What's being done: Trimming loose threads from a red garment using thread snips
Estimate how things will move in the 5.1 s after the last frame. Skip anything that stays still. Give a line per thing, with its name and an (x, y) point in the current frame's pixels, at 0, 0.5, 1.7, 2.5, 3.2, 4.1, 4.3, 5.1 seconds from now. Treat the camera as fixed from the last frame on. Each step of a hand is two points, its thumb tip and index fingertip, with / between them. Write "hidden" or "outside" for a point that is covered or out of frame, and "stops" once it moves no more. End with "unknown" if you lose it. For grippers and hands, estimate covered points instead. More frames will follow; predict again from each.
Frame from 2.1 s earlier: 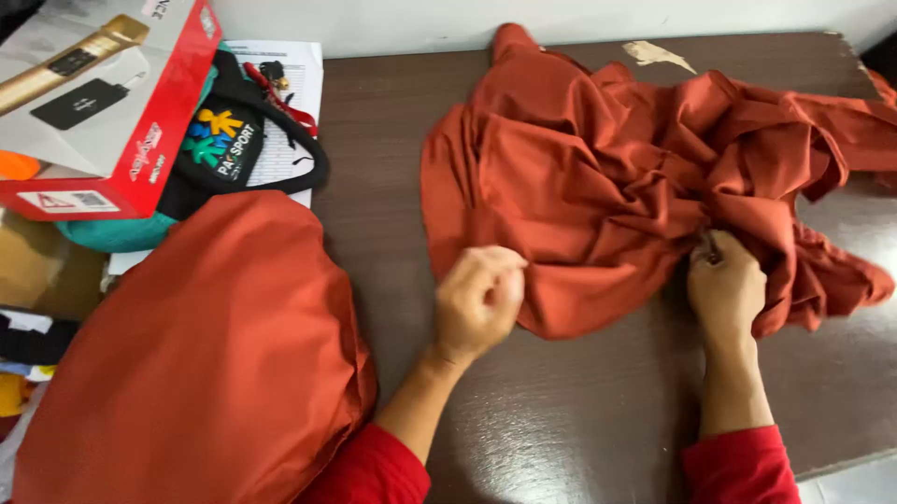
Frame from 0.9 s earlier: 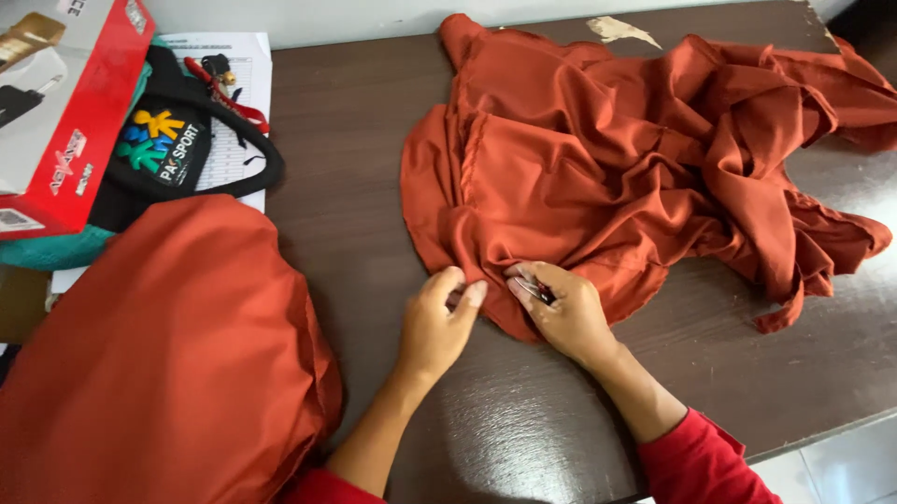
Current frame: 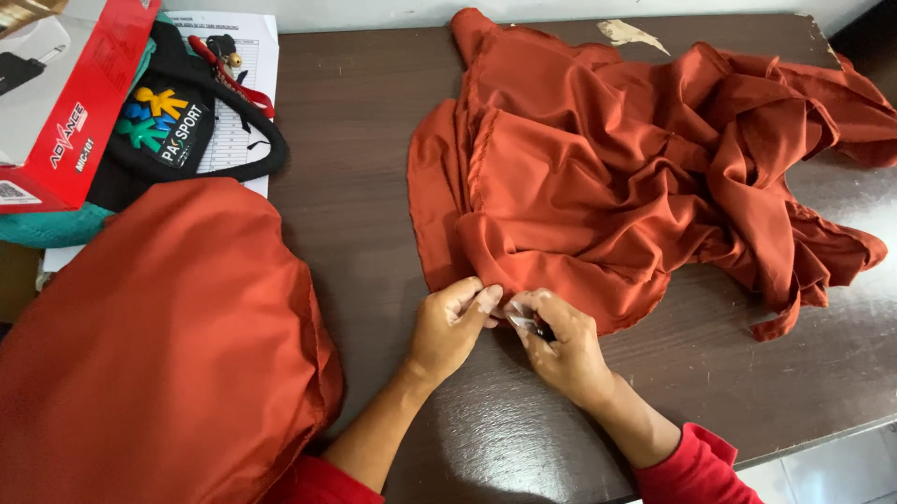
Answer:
rust-red collared shirt: (628, 171) (620, 171) (637, 183) (653, 185) (665, 219) (293, 123) outside (593, 171)
metal thread snips: (533, 323) (542, 316) (549, 309) hidden hidden hidden hidden (659, 215)
left hand: (495, 293)/(497, 298) (487, 280)/(484, 302) (524, 330)/(497, 363) (512, 319)/(516, 315) (506, 215)/(465, 183) unknown
right hand: (512, 324)/(509, 304) (525, 330)/(525, 301) (526, 317)/(539, 271) (731, 234)/(750, 250) (753, 401)/(750, 362) (607, 147)/(600, 143) outside (625, 223)/(620, 221)

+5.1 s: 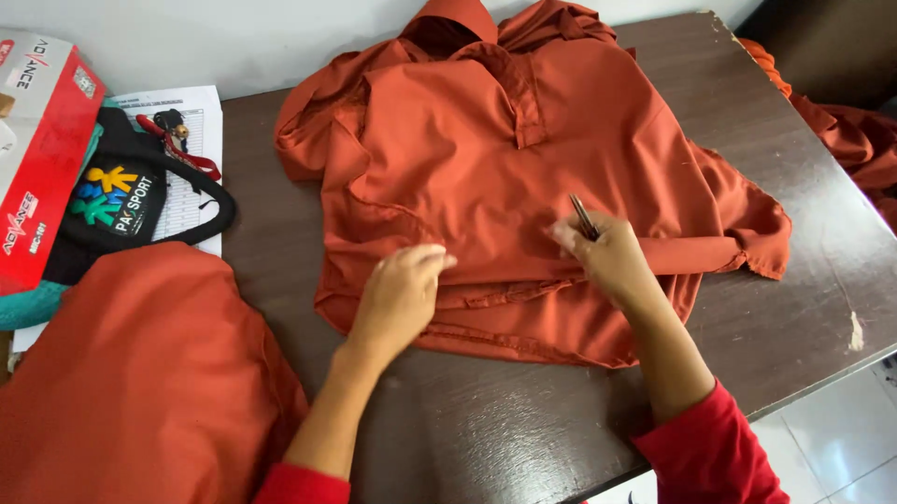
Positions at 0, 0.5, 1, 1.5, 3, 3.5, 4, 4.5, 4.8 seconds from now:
rust-red collared shirt: (519, 189) (495, 194) (489, 193) (489, 196) (499, 196) (497, 196) (496, 198) stops
metal thread snips: (584, 220) (552, 302) (561, 239) (570, 219) (545, 282) (538, 283) (561, 252) (529, 260) (531, 261)
left hand: (435, 271)/(450, 264) (394, 297)/(411, 272) (457, 296)/(471, 282) (500, 290)/(499, 284) (488, 279)/(490, 284) (495, 283)/(494, 288) (440, 280)/(442, 270) (467, 297)/(463, 297) (459, 286)/(457, 284)
right hand: (556, 232)/(552, 230) (524, 307)/(523, 302) (533, 250)/(538, 274) (540, 222)/(533, 232) (545, 294)/(542, 279) (536, 290)/(537, 287) (548, 264)/(548, 253) (514, 273)/(516, 267) (515, 270)/(517, 264)

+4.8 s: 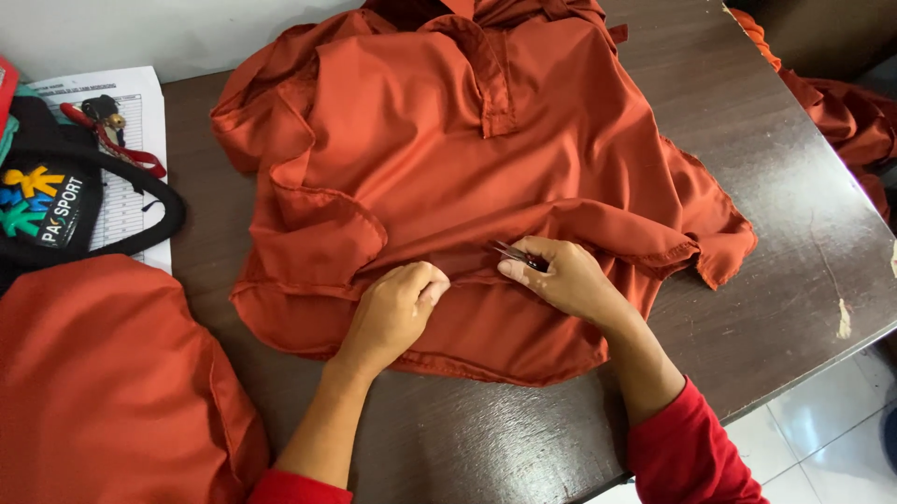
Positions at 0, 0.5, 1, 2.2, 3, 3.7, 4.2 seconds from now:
metal thread snips: (519, 255) (526, 259) (525, 260) (514, 277) (538, 272) (590, 251) (643, 230)
left hand: (443, 284)/(440, 283) (428, 277)/(431, 272) (436, 276)/(437, 274) (449, 281)/(450, 287) (451, 278)/(452, 281) (442, 270)/(445, 267) outside
right hand: (502, 266)/(504, 259) (520, 276)/(519, 253) (517, 275)/(523, 263) (513, 289)/(509, 267) (535, 290)/(531, 261) (591, 322)/(593, 337) (663, 209)/(598, 231)

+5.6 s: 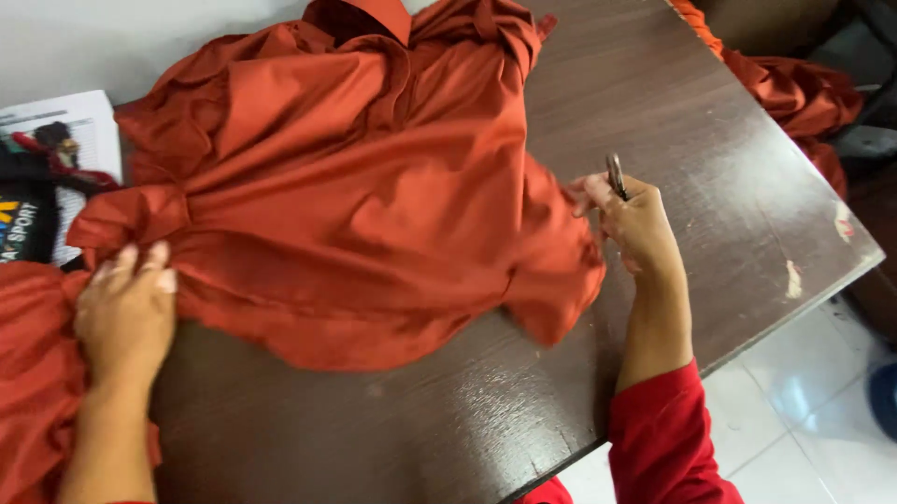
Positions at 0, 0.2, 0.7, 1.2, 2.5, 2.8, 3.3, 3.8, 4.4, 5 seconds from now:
rust-red collared shirt: (371, 189) (353, 216) (361, 210) (362, 214) (345, 207) (349, 218) (345, 210) (346, 214) (323, 185) (307, 206)
metal thread snips: (617, 178) (562, 229) (438, 356) (508, 217) (557, 201) (576, 287) (461, 280) (480, 280) (437, 195) (456, 281)
left hand: (175, 278)/(166, 247) (136, 304)/(137, 281) (283, 327)/(268, 291) (269, 323)/(254, 285) (276, 325)/(244, 279) (277, 326)/(253, 283) (278, 326)/(251, 282) (311, 333)/(323, 312) (311, 340)/(301, 290) (355, 334)/(361, 308)
right hand: (587, 181)/(571, 190) (535, 245)/(528, 246) (464, 367)/(439, 327) (493, 225)/(498, 220) (518, 217)/(518, 211) (529, 286)/(533, 282) (468, 291)/(452, 271) (474, 289)/(457, 264) (444, 207)/(423, 175) (417, 283)/(417, 276)

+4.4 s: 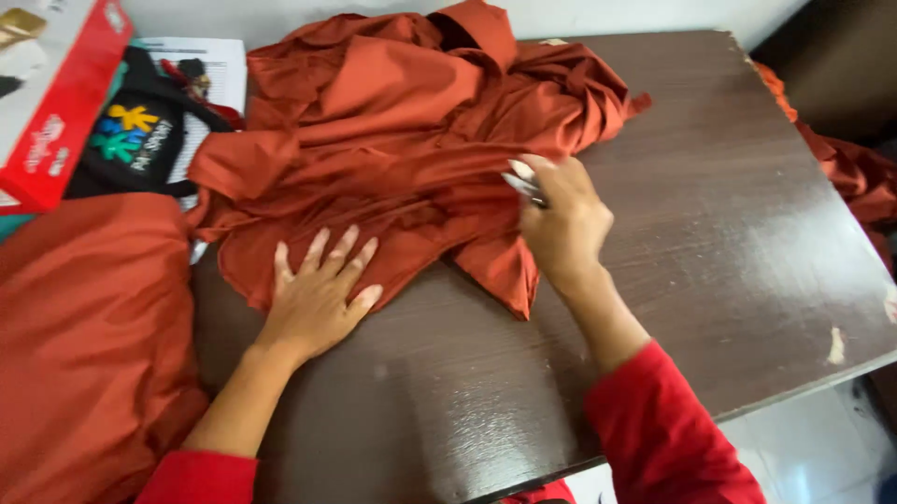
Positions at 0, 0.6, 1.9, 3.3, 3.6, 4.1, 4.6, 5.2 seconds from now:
rust-red collared shirt: (413, 161) (393, 174) (406, 183) (407, 180) stops
metal thread snips: (526, 186) (532, 264) (509, 221) (509, 223) (501, 274) (473, 290) (494, 282) (475, 283)
left hand: (379, 293)/(377, 248) (421, 295)/(430, 275) (464, 327)/(477, 289) (422, 282)/(422, 293) (413, 279)/(425, 285) (440, 287)/(442, 292) (426, 282)/(420, 294) (419, 278)/(417, 291)
right hand: (528, 199)/(519, 166) (496, 258)/(495, 253) (485, 228)/(479, 238) (489, 225)/(472, 235) (472, 263)/(468, 264) (456, 291)/(457, 279) (470, 298)/(480, 310) (466, 297)/(472, 283)

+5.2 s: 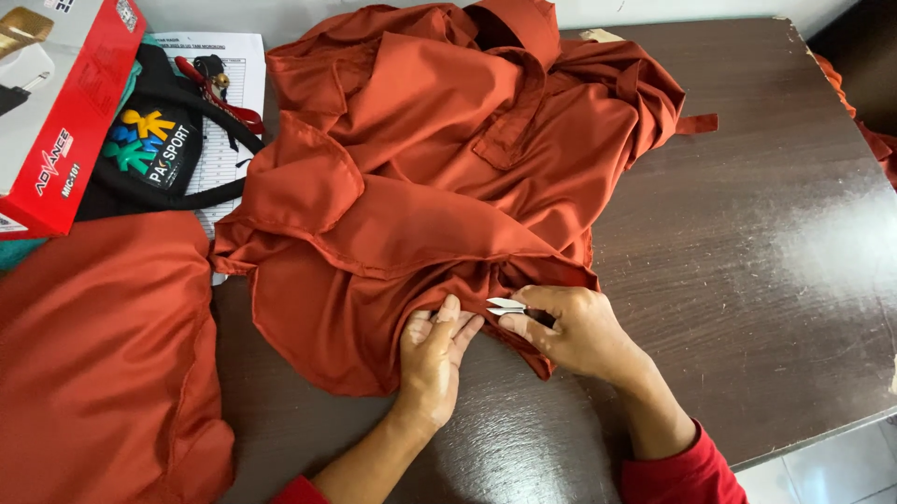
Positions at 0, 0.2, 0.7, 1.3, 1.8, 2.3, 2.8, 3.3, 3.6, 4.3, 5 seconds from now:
rust-red collared shirt: (435, 190) (434, 192) (434, 190) (432, 193) (433, 192) (432, 193) (431, 193) (433, 191) (477, 159) (533, 181) (524, 192)
metal thread snips: (514, 308) (513, 310) (509, 358) (531, 295) (528, 292) (522, 306) (515, 307) (522, 309) (548, 282) (589, 239) (505, 311)
left hand: (453, 301)/(450, 314) (455, 302)/(451, 318) (459, 304)/(458, 310) (456, 304)/(459, 312) (478, 309)/(479, 310) (468, 306)/(440, 340) (466, 306)/(472, 306) (472, 303)/(473, 332) (522, 363)/(534, 355) (384, 261)/(368, 240) (422, 327)/(400, 325)
right hand: (505, 323)/(510, 307) (502, 325)/(501, 308) (502, 384)/(495, 359) (498, 301)/(497, 291) (497, 299)/(502, 309) (509, 324)/(515, 308) (505, 320)/(508, 310) (500, 333)/(503, 290) (680, 237)/(673, 231) (570, 247)/(579, 223) (469, 308)/(463, 295)

